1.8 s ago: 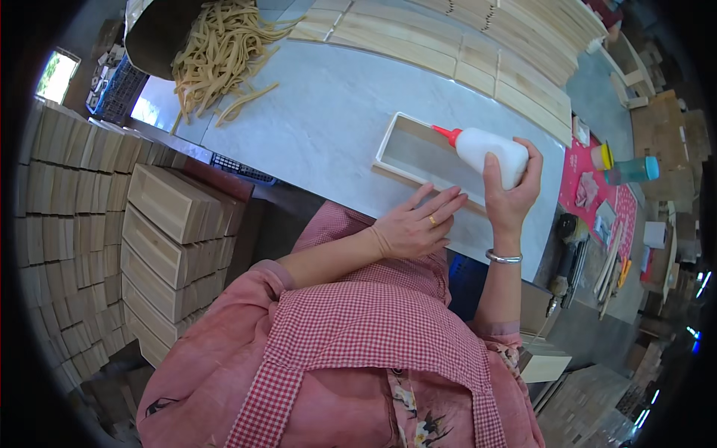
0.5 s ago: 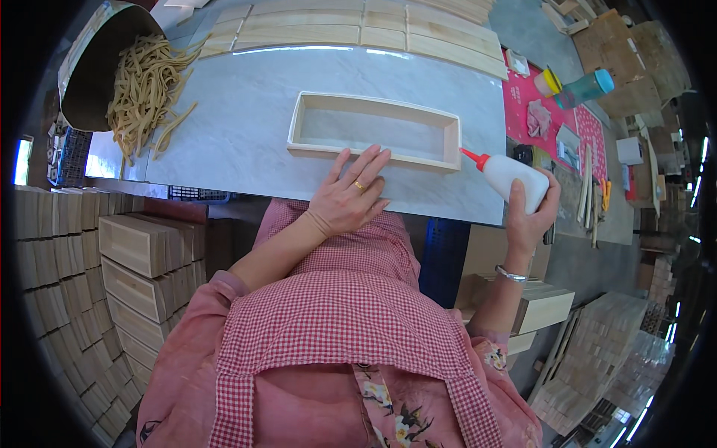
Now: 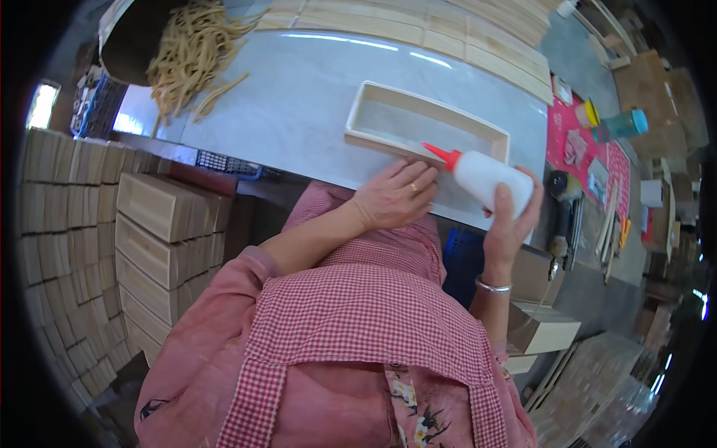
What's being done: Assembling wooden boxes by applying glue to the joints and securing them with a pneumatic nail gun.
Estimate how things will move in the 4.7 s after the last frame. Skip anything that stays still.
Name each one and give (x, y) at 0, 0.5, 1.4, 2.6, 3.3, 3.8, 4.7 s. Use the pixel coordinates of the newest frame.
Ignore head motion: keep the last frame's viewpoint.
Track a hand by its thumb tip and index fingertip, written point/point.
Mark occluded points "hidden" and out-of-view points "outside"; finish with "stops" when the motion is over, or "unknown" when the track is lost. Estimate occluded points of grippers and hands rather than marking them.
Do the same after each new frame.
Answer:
white glue bottle with red nozzle: (490, 180) (425, 150) (544, 212) (580, 116) (565, 121) stops
rectangular wooden box frame: (428, 129) (426, 126) (422, 131) (414, 142) (409, 131) (417, 128) (433, 130)
thin wooden base panel: hidden hidden hidden hidden (561, 328) (576, 332) (463, 172)
left hand: (428, 202)/(434, 183) (428, 206)/(428, 187) (426, 203)/(427, 181) (415, 214)/(420, 191) (402, 199)/(410, 179) (412, 199)/(420, 180) (338, 130)/(369, 125)
right hand: (498, 188)/(515, 170) (430, 153)/(454, 129) (551, 214)/(565, 204) (569, 125)/(585, 117) (560, 314)/(555, 337) (563, 322)/(562, 345) (472, 203)/(471, 190)

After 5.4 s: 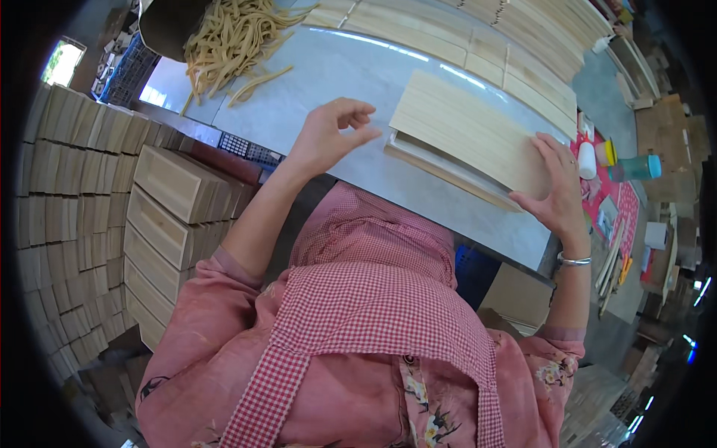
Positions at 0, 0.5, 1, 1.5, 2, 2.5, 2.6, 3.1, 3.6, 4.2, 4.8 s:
rectangular wooden box frame: (457, 166) (451, 164) (454, 160) (457, 160) (461, 165) (461, 164) (459, 164) (476, 163) (471, 161) stops
thin wooden base panel: (470, 132) (457, 146) (457, 149) (460, 151) (464, 156) (462, 157) (461, 158) (477, 158) (470, 157) stops
left hand: (373, 129)/(375, 113) (384, 151)/(383, 140) (377, 149)/(379, 138) (376, 147)/(375, 137) (364, 149)/(365, 144) (366, 153)/(367, 147) (367, 155)/(368, 149) (468, 190)/(469, 161) (483, 199)/(495, 175) stops
right hand: (516, 194)/(530, 142) (506, 196)/(517, 147) (498, 200)/(506, 152) (507, 190)/(524, 159) (511, 216)/(513, 216) (513, 218)/(514, 219) (512, 220)/(513, 222) (516, 220)/(518, 220) (525, 201)/(528, 196) (519, 174)/(520, 174) (545, 206)/(556, 198)

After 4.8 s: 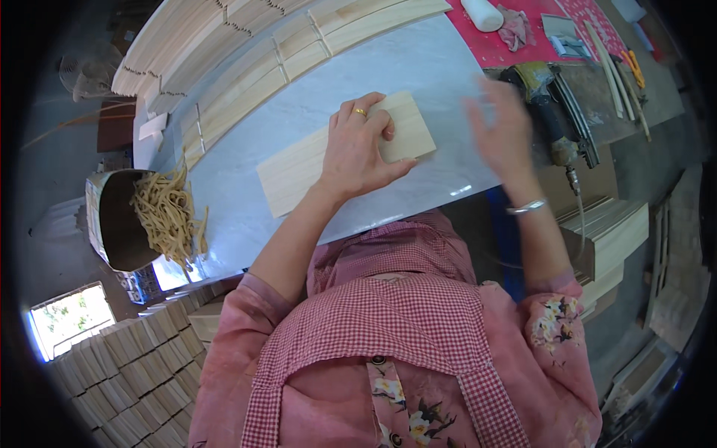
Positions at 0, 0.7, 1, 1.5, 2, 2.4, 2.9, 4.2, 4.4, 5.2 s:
rectangular wooden box frame: (345, 158) (349, 159) (352, 155) (353, 156) (353, 157) (354, 159) (351, 158) (339, 155) (357, 141) (356, 140)
thin wooden base panel: (345, 155) (347, 155) (351, 152) (352, 154) (352, 154) (353, 156) (350, 155) (335, 153) (354, 139) (353, 138)
yellow pneumatic nail gun: (548, 110) (556, 82) (516, 148) (508, 154) (499, 124) (493, 116) (499, 108) (493, 120) (485, 134) (478, 140)
left hand: (407, 161)/(383, 140) (427, 147)/(400, 130) (429, 145)/(405, 125) (428, 145)/(408, 119) (427, 148)/(408, 122) (429, 150)/(410, 118) (426, 151)/(402, 115) (318, 191)/(295, 146) (342, 176)/(318, 130) (344, 177)/(319, 125)
right hand: (471, 107)/(477, 86) (550, 109)/(562, 112) (504, 174)/(518, 175) (492, 183)/(504, 187) (481, 155)/(496, 161) (481, 143)/(498, 151) (485, 127)/(503, 145) (478, 148)/(493, 148) (471, 166)/(484, 165) (458, 170)/(473, 172)

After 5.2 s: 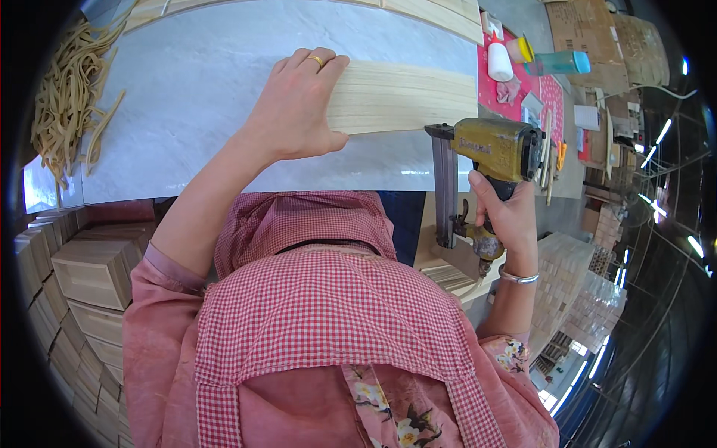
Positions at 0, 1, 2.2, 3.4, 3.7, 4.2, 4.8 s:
rectangular wooden box frame: (388, 101) (377, 98) (356, 93) (395, 103) (397, 104) (404, 103) (274, 76)
thin wooden base panel: (388, 97) (384, 92) (367, 88) (401, 102) (402, 104) (409, 103) (269, 78)
yellow pneumatic nail gun: (490, 161) (413, 164) (408, 60) (478, 77) (481, 81) (527, 110) (509, 158)
left hand: (332, 126)/(346, 61) (328, 135)/(336, 58) (251, 130)/(239, 73) (388, 131)/(390, 93) (389, 133)/(389, 95) (388, 132)/(395, 91) (221, 97)/(232, 91)
right hand: (472, 176)/(474, 181) (401, 194)/(411, 178) (404, 96)/(421, 82) (470, 101)/(476, 104) (469, 103)/(475, 109) (509, 123)/(512, 128) (488, 159)/(505, 154)

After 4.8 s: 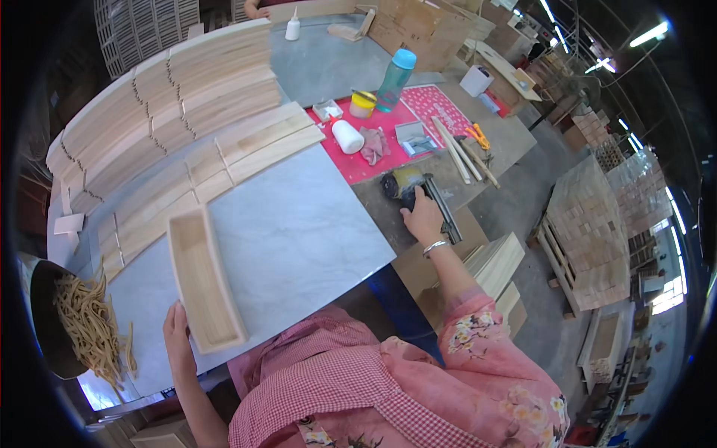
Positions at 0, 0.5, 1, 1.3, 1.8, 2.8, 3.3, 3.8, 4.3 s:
rectangular wooden box frame: (206, 279) (216, 275) (177, 335) (171, 446) hidden hidden hidden hidden hidden
thin wooden base panel: (204, 282) (208, 280) (180, 328) (165, 421) hidden outside outside outside hidden
left hand: (184, 308)/(192, 300) (206, 321)/(198, 300) (209, 360)/(180, 352) (204, 436)/(176, 439) unknown
right hand: (408, 210)/(418, 193) (270, 312)/(273, 301) (266, 346)/(236, 323) (246, 407)/(208, 395) (245, 390)/(231, 382) (250, 397)/(241, 390) (253, 393)/(245, 389) stops

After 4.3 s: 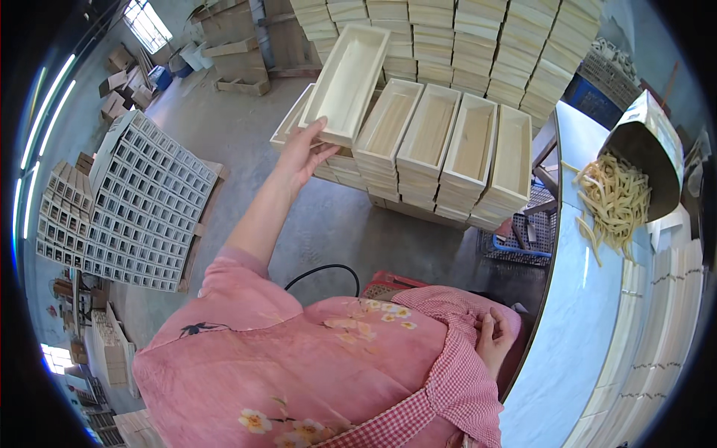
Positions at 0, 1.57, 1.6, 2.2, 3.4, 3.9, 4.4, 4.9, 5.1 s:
white glue bottle with red nozzle: outside outside outside outside (550, 413) (544, 428) outside outside outside
rectangular wooden box: (346, 84) (612, 347) (613, 349) (621, 354) (592, 377) (587, 374) (601, 334) (600, 368) (597, 381)
left hand: (325, 123)/(321, 121) (571, 346)/(585, 332) (573, 347)/(587, 333) (585, 366)/(591, 344) (536, 380)/(571, 352) (535, 376)/(568, 350) (570, 332)/(575, 327) (577, 360)/(587, 347) (570, 380)/(590, 359)
right hand: (488, 317)/(489, 309) outside outside outside (536, 396)/(553, 412) (528, 411)/(544, 426) outside outside (533, 434)/(556, 418)

